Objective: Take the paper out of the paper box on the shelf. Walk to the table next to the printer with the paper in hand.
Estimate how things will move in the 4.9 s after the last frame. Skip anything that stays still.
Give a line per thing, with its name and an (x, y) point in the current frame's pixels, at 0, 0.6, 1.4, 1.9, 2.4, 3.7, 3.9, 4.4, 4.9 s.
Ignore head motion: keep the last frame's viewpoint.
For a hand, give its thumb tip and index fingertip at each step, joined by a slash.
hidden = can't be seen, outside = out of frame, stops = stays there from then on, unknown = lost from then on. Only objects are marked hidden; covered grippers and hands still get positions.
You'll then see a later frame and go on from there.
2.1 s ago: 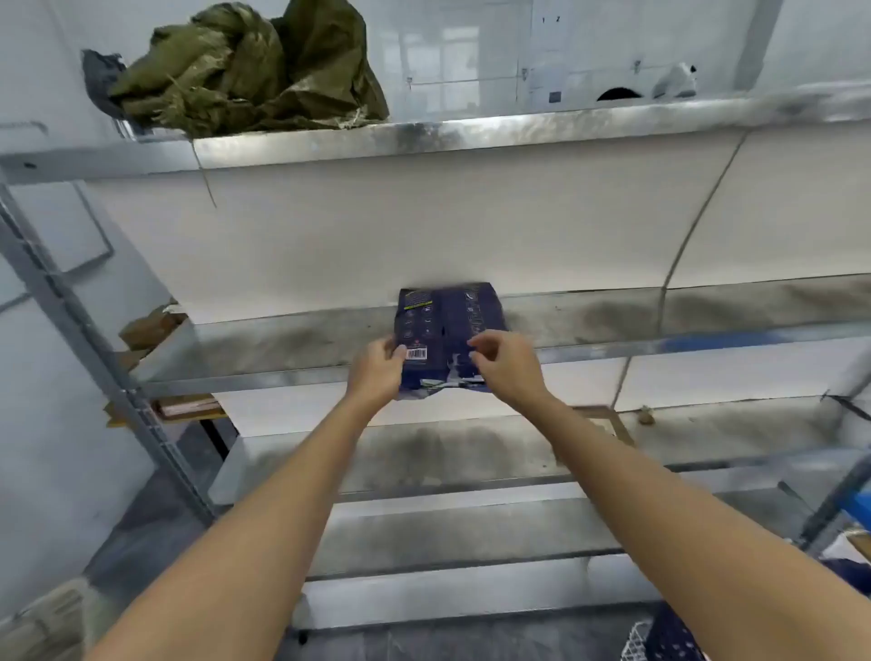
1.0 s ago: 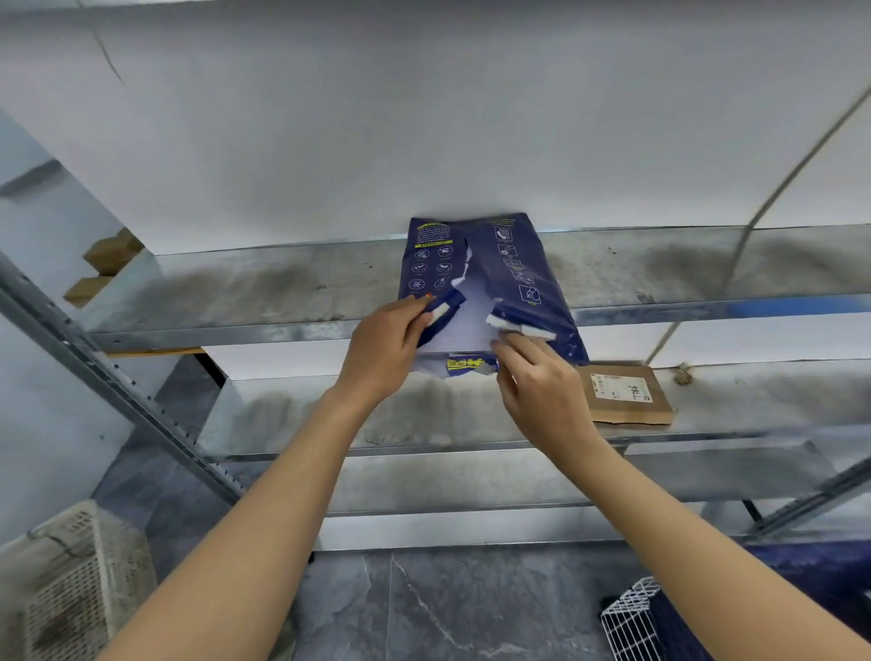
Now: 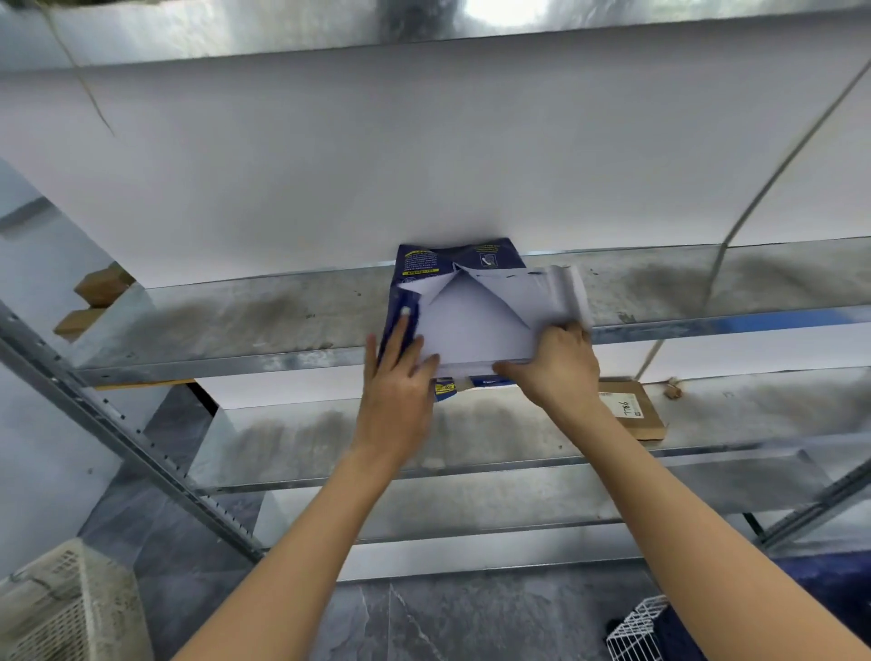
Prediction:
dark blue paper package: (465, 289) (461, 275) (477, 307) (477, 307) hidden hidden hidden hidden hidden
stack of white paper: (471, 330) (462, 317) (464, 411) (397, 637) outside hidden hidden hidden hidden
left hand: (421, 384)/(427, 359) (417, 358)/(417, 347) (421, 421)/(421, 405) (370, 603)/(380, 521) outside unknown
right hand: (500, 367)/(540, 350) (505, 355)/(513, 345) (569, 450)/(562, 440) (524, 563)/(531, 491) outside unknown

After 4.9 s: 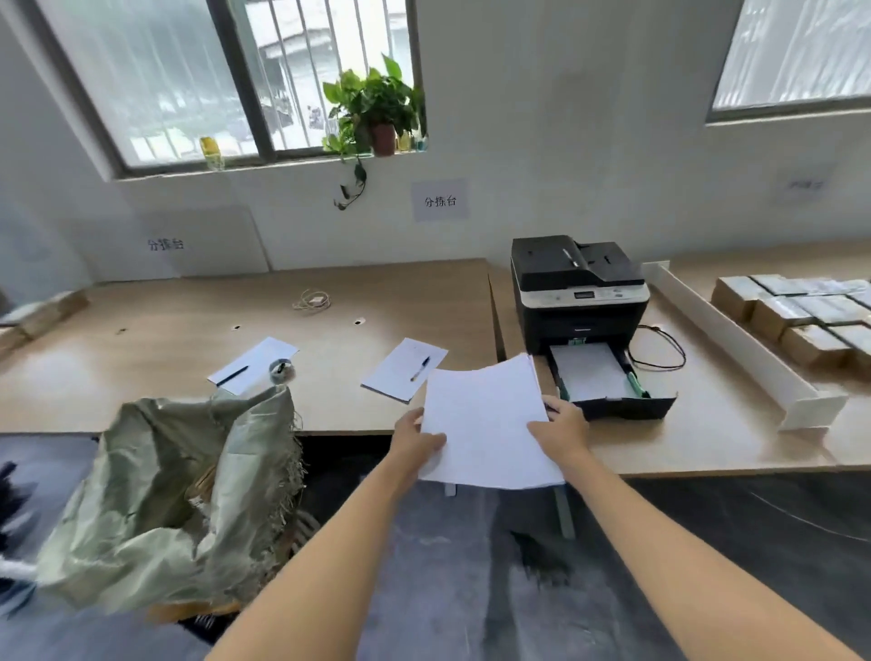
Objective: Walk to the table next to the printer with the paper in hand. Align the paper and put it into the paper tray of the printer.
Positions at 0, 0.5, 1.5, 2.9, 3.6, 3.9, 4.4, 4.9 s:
stack of white paper: (486, 425) (455, 343) (455, 346) (563, 333) (615, 352) (601, 360) stops
left hand: (443, 440)/(430, 415) (430, 357)/(423, 345) (438, 365)/(435, 363) (538, 341)/(541, 323) (590, 365)/(578, 353) (576, 369)/(559, 359) (576, 368)/(565, 356) (585, 390)/(566, 380)
right hand: (535, 431)/(524, 412) (491, 347)/(487, 338) (483, 373)/(480, 361) (599, 345)/(596, 342) (648, 364)/(640, 356) (631, 367)/(628, 362) (628, 370)/(622, 361) (639, 386)/(640, 375)

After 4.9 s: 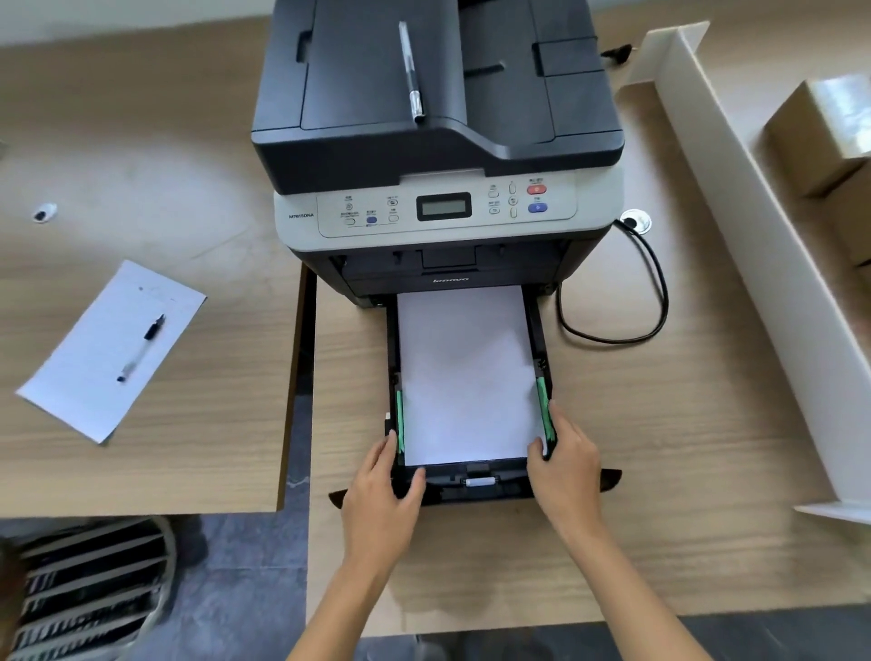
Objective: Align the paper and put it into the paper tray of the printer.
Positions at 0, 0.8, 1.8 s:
black printer paper tray: (471, 409) (474, 402) (451, 303)
left hand: (418, 468)/(388, 429) (423, 478)/(332, 434) (451, 307)/(350, 304)
right hand: (542, 442)/(553, 402) (542, 468)/(616, 407) (501, 299)/(566, 281)

